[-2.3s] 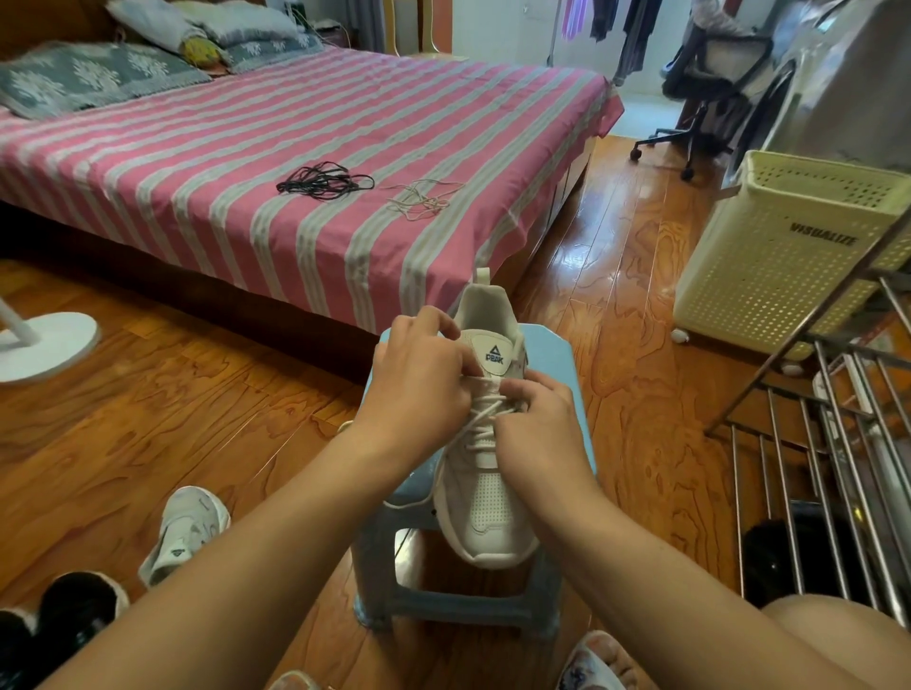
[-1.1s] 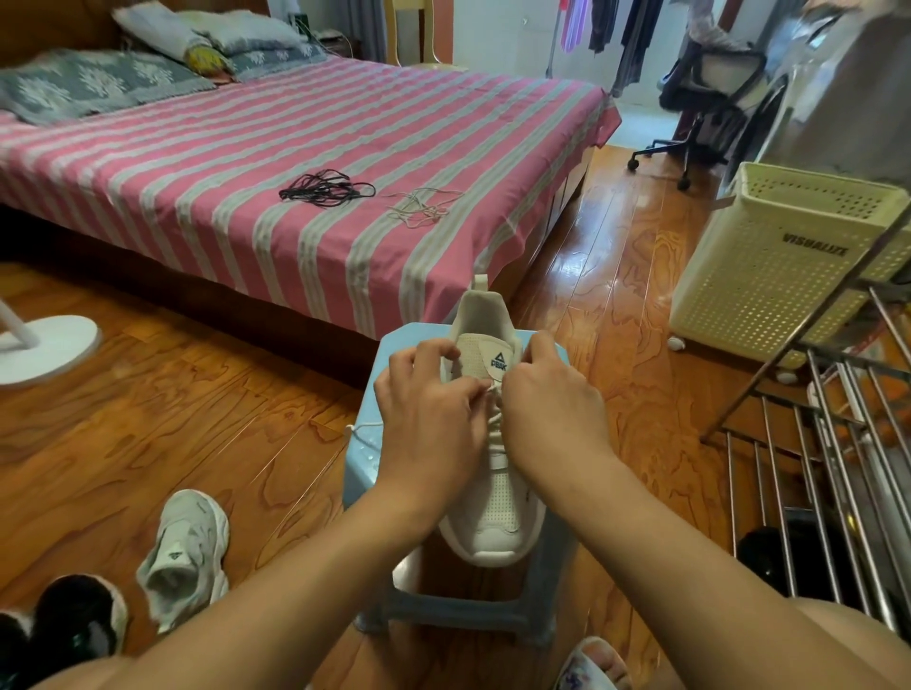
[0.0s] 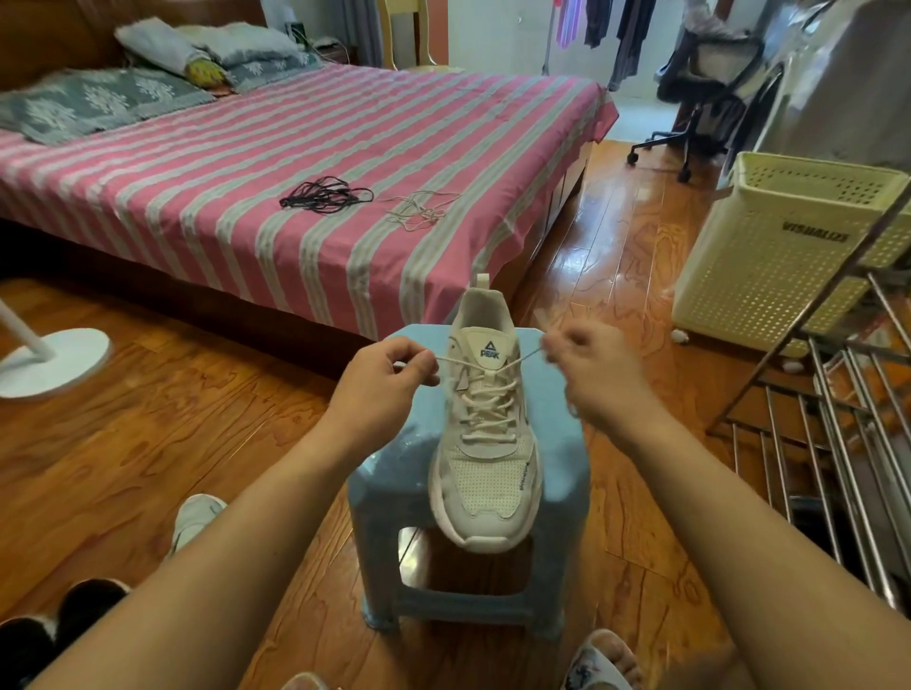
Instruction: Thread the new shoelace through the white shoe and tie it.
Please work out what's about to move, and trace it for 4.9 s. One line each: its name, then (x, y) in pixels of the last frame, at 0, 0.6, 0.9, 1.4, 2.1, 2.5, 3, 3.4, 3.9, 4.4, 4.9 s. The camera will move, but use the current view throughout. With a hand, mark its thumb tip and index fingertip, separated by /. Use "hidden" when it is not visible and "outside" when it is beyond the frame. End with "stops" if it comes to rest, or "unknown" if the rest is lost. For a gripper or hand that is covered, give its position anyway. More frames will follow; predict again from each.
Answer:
white sneaker: (487, 434) (510, 425) (510, 423) (504, 427) (504, 431) (504, 431) (493, 430) stops
white shoelace: (488, 398) (513, 393) (510, 400) (509, 403) (510, 405) (511, 404) (490, 402) stops
left hand: (430, 351)/(437, 369) (495, 357)/(504, 335) (478, 344)/(511, 341) (484, 354)/(536, 353) (526, 361)/(528, 348) (509, 341)/(510, 347) (360, 343)/(334, 357) (366, 356)/(378, 353) (288, 336)/(304, 357) (452, 368)/(455, 367) (458, 361)/(458, 371)
right hand: (542, 329)/(545, 354) (603, 300)/(581, 297) (612, 317)/(603, 332) (552, 355)/(542, 366) (536, 359)/(529, 371) (550, 360)/(518, 355) (561, 371)/(516, 358) (496, 364)/(515, 371) (496, 347)/(494, 323) (492, 294)/(484, 309) (474, 352)/(469, 353)

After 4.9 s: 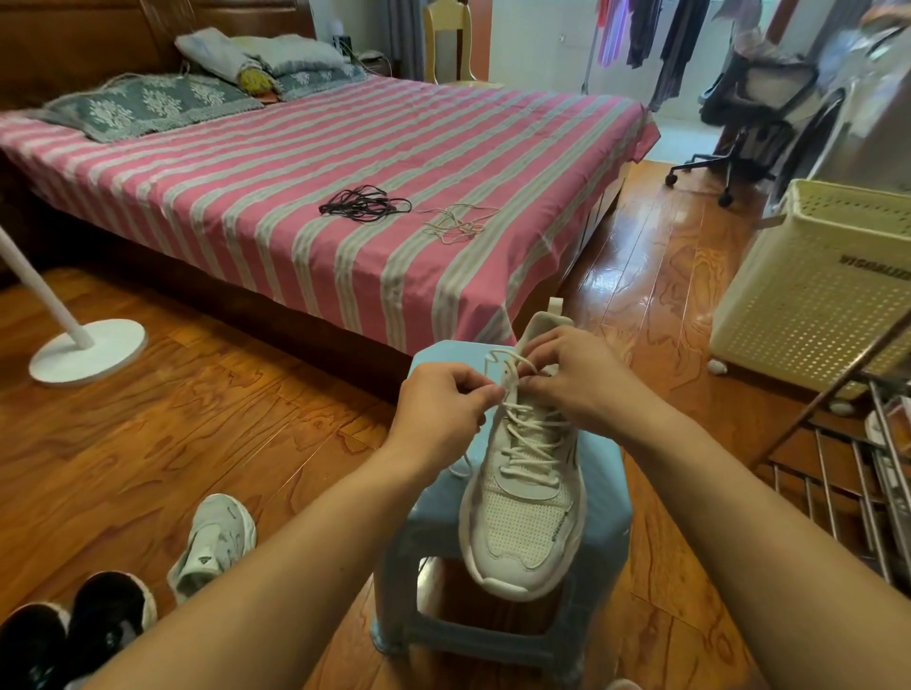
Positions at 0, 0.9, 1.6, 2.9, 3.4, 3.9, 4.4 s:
white sneaker: (530, 462) (512, 447) (490, 448) (505, 479) (508, 480) (512, 479) (504, 476)
white shoelace: (530, 431) (521, 419) (489, 419) (502, 444) stops
left hand: (498, 386)/(498, 397) (530, 367)/(541, 341) (378, 264)/(381, 267) (465, 328)/(470, 338) (512, 374)/(508, 380) (493, 379)/(506, 382) (459, 372)/(487, 376)
right hand: (516, 377)/(509, 378) (533, 348)/(532, 360) (502, 400)/(508, 331) (522, 418)/(486, 378) (739, 284)/(715, 281) (619, 350)/(599, 347) (558, 332)/(551, 322)

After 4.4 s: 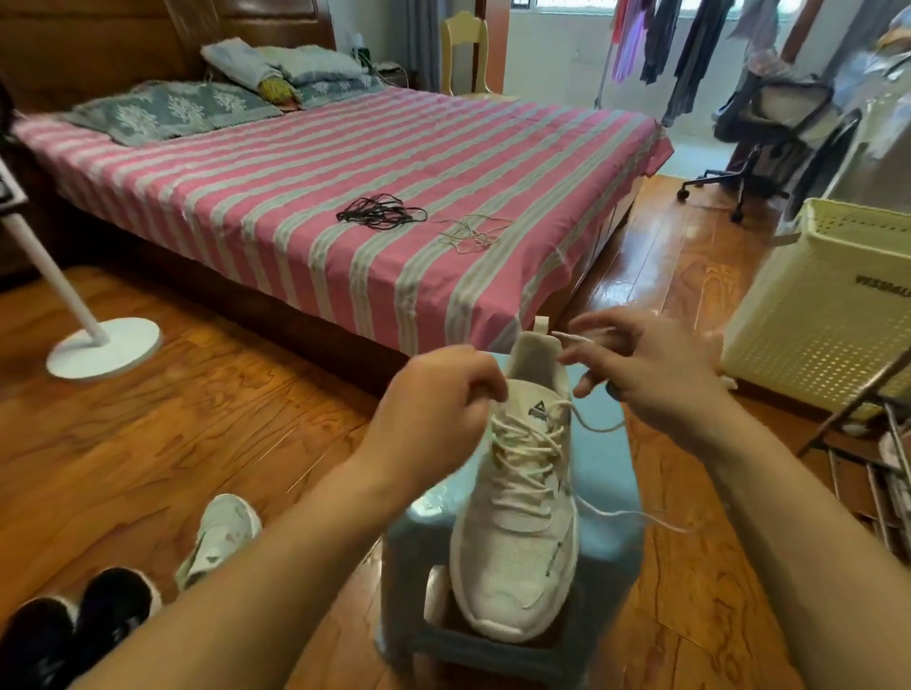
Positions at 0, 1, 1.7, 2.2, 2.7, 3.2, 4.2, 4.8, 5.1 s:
white sneaker: (522, 487) (519, 491) (519, 492) (516, 495) (519, 490) (523, 506) (536, 503) (523, 494) (522, 496)
white shoelace: (525, 455) (517, 457) (519, 458) (516, 454) (519, 455) (566, 456) (562, 441) (530, 462) (528, 461)
left hand: (479, 381)/(506, 386) (482, 394)/(483, 408) (488, 385)/(503, 368) (486, 336)/(491, 393) (508, 376)/(502, 394) (559, 462)/(564, 441) (556, 444)/(561, 445) (559, 400)/(568, 403) (567, 403)/(574, 400)
right hand: (577, 345)/(571, 335) (507, 393)/(497, 389) (501, 387)/(497, 397) (567, 330)/(560, 336) (614, 304)/(607, 297) (587, 426)/(597, 453) (709, 388)/(692, 386) (580, 418)/(576, 436) (586, 415)/(579, 428)

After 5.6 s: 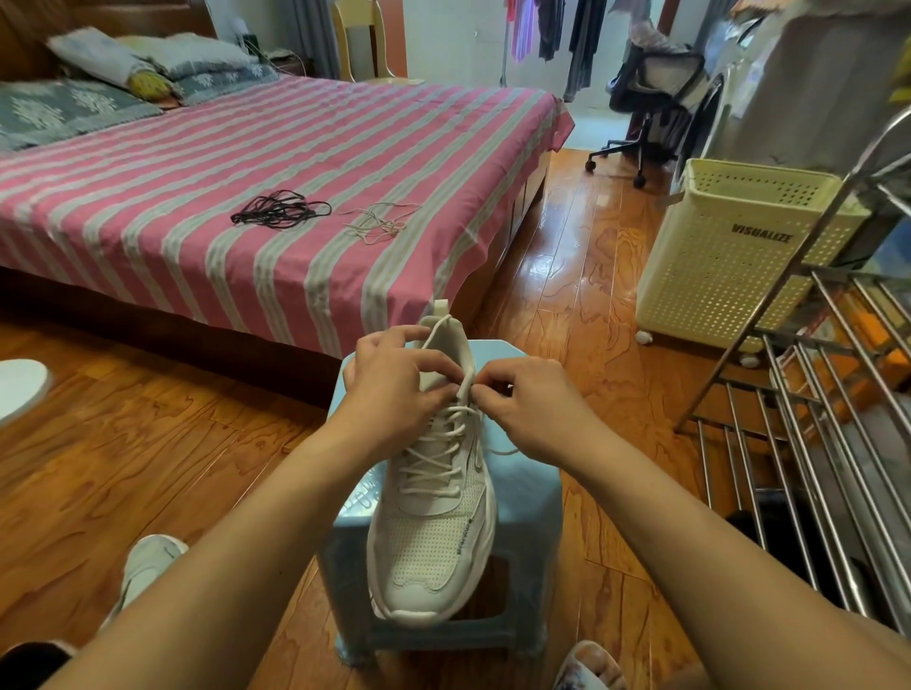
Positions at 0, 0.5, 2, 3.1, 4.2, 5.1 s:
white sneaker: (433, 477) (430, 476) (432, 473) (432, 469) (420, 458) (420, 458)
white shoelace: (438, 444) (433, 433) (439, 422) (432, 414) (425, 409) (422, 407)
left hand: (466, 381)/(470, 376) (273, 286)/(280, 292) (434, 402)/(395, 385) (472, 437)/(382, 377) (416, 334)/(418, 353) (415, 324)/(433, 345)
right hand: (473, 387)/(469, 403) (489, 386)/(457, 378) (437, 357)/(424, 357) (423, 364)/(408, 358) (409, 318)/(408, 322) (425, 298)/(413, 311)

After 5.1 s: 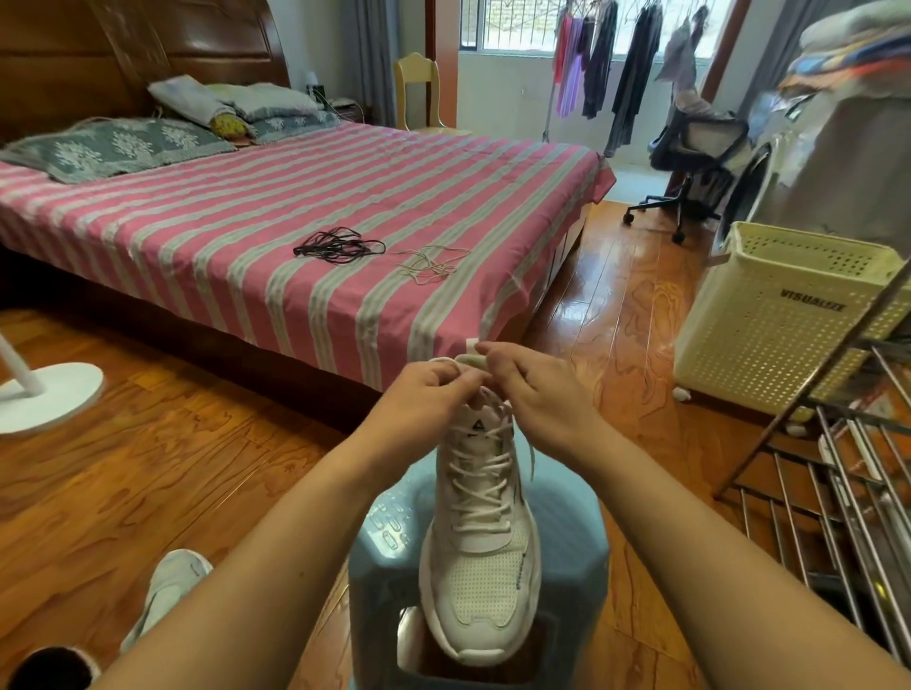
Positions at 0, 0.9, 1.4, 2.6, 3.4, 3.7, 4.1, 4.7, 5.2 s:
left hand: (479, 372)/(496, 395) (478, 405)/(483, 405) (385, 378)/(412, 422) (478, 334)/(502, 368) (488, 380)/(499, 395) (466, 398)/(464, 394) (472, 407)/(430, 416) (496, 403)/(510, 397) (466, 420)/(478, 410)
right hand: (491, 348)/(475, 359) (483, 364)/(490, 412) (543, 392)/(544, 399) (487, 399)/(479, 403) (535, 387)/(513, 384) (480, 402)/(476, 411) (501, 387)/(494, 387) (480, 372)/(472, 358) (468, 406)/(458, 399)

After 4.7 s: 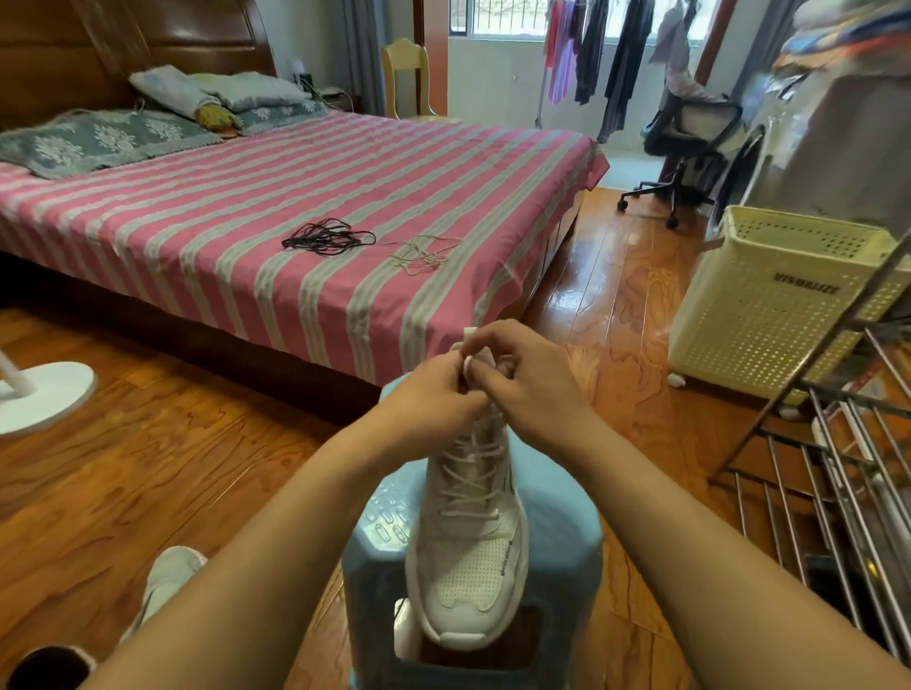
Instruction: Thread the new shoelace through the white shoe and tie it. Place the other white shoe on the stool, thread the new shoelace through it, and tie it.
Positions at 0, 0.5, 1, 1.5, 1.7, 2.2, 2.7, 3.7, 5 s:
white sneaker: (468, 498) (468, 498) (468, 498) (461, 498) (400, 492) (185, 494) (247, 564) (213, 634) hidden
white shoelace: (470, 460) (467, 459) (463, 456) (462, 444) (409, 437) (215, 406) (258, 529) (206, 597) hidden
white sneaker: (165, 583) (165, 583) (165, 583) (165, 583) (165, 583) (165, 583) (112, 629) (451, 479) (423, 419)
left hand: (486, 393)/(501, 386) (456, 411)/(468, 400) (457, 383)/(432, 393) (517, 511)/(430, 402) (436, 526)/(400, 400) (152, 423)/(122, 380) outside/(150, 653) (349, 413)/(350, 407) (415, 325)/(408, 288)
right hand: (470, 362)/(461, 347) (459, 396)/(448, 389) (466, 382)/(459, 380) (499, 434)/(491, 412) (437, 480)/(455, 460) (270, 512)/(321, 504) (248, 596)/(264, 594) (463, 410)/(450, 338) (464, 258)/(459, 263)

